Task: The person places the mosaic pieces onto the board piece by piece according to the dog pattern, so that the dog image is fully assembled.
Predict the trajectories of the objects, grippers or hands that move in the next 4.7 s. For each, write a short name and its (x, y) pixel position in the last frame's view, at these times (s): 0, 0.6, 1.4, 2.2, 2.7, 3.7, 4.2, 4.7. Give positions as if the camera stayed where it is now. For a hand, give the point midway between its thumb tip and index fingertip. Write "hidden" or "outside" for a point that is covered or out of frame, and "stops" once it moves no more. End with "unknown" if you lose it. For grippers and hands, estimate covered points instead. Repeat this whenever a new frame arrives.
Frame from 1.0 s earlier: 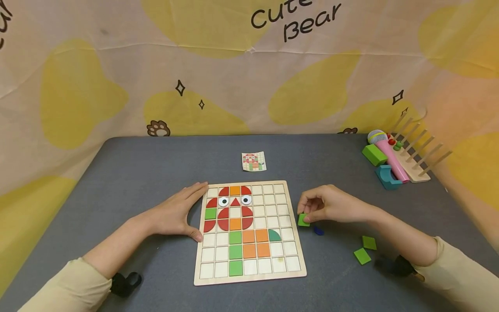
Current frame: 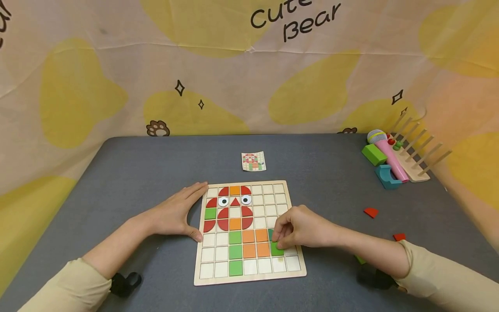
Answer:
green square tile: (369, 242) (369, 242) (369, 242) (369, 242) (367, 242) (321, 230) (288, 247) (280, 261)
right hand: (273, 247) (273, 248) (328, 202) (367, 242) (366, 244) (316, 230) (284, 244) (278, 259)

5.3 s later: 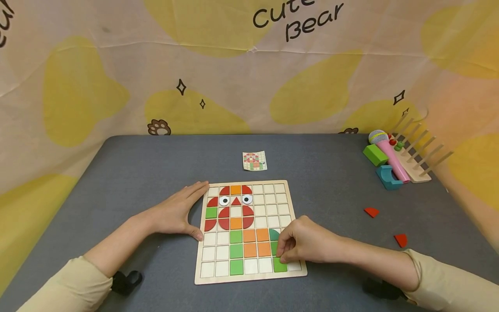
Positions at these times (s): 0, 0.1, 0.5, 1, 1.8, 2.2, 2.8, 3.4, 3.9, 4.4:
red quarter-circle tile: (372, 211) (372, 211) (372, 211) (372, 211) (372, 211) (373, 214) (362, 210) (309, 197) (277, 191) (261, 198)
right hand: (277, 263) (277, 263) (279, 258) (308, 212) (361, 203) (372, 216) (360, 210) (306, 197) (273, 191) (257, 196)

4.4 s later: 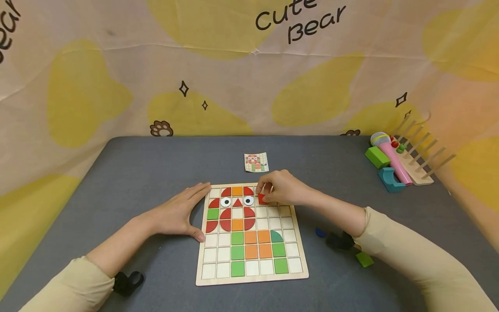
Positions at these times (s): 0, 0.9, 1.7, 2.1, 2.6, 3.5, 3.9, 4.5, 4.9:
green square tile: (365, 259) (365, 259) (365, 259) (365, 259) (363, 259) (313, 227) (288, 218) (265, 209) (262, 212)
right hand: (259, 197) (256, 200) (315, 208) (354, 251) (363, 260) (305, 227) (281, 217) (260, 206) (258, 208)

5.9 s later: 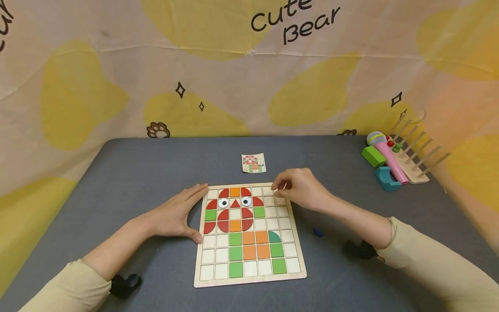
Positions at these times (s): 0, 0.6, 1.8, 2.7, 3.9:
red quarter-circle tile: (401, 243) (401, 243) (397, 243) (315, 222) (261, 223)
right hand: (272, 193) (348, 193) (397, 241) (309, 223) (254, 222)

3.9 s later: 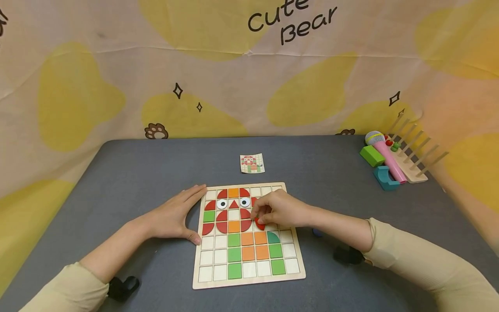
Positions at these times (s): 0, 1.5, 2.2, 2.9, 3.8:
right hand: (253, 222) (293, 208) (314, 234) (318, 230) unknown

